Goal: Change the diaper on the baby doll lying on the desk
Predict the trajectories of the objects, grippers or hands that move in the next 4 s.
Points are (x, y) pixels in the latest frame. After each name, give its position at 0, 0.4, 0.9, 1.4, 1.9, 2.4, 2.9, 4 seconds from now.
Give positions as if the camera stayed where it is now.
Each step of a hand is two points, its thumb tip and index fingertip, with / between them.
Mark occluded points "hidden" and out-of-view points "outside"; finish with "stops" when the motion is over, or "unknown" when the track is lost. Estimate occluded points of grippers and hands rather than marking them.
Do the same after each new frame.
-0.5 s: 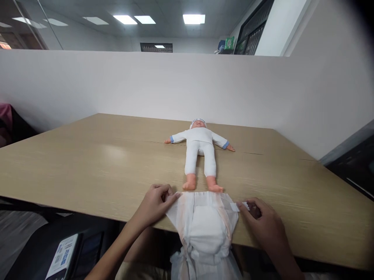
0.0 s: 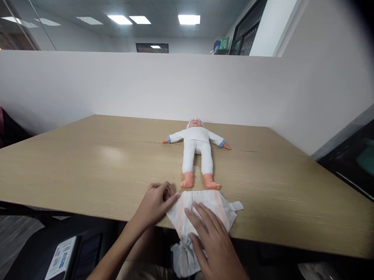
baby doll in white outfit: (197, 143) (197, 143) (197, 143) (197, 143) (197, 143) (198, 143) (198, 135) (192, 135)
white diaper with orange print: (200, 226) (199, 228) (198, 226) (197, 227) (197, 225) (197, 222) (200, 212) (194, 171)
left hand: (179, 194)/(172, 197) (176, 200)/(177, 187) (174, 190)/(172, 194) (174, 178)/(177, 172) (188, 184)/(212, 179) (199, 179)/(210, 180) (213, 150)/(218, 142) (207, 136)/(211, 128)
right hand: (197, 233)/(187, 211) (190, 232)/(184, 207) (191, 230)/(187, 205) (190, 229)/(187, 204) (191, 230)/(188, 205) (189, 230)/(188, 200) (188, 203)/(187, 184) (185, 155)/(185, 149)

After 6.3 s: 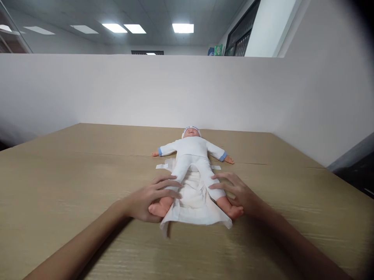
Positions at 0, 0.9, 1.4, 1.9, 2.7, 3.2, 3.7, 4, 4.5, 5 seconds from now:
baby doll in white outfit: (192, 159) (192, 158) (192, 158) (192, 158) (193, 177) (194, 179) stops
white diaper with orange print: (194, 194) (195, 194) (193, 170) (191, 160) (193, 182) (194, 185) stops
left hand: (165, 221)/(180, 200) (179, 217)/(186, 202) (184, 165)/(187, 163) (185, 143)/(181, 151) (182, 166)/(183, 162) (184, 167)/(183, 168) (176, 161)/(181, 161) (176, 163)/(180, 160) (181, 167)/(180, 158) (181, 164)/(179, 154)
right hand: (226, 191)/(211, 189) (214, 210)/(207, 194) (208, 170)/(206, 163) (200, 148)/(197, 149) (206, 166)/(203, 163) (208, 167)/(204, 164) (213, 164)/(206, 163) (214, 164)/(207, 163) (209, 167)/(206, 163) (210, 166)/(206, 163)

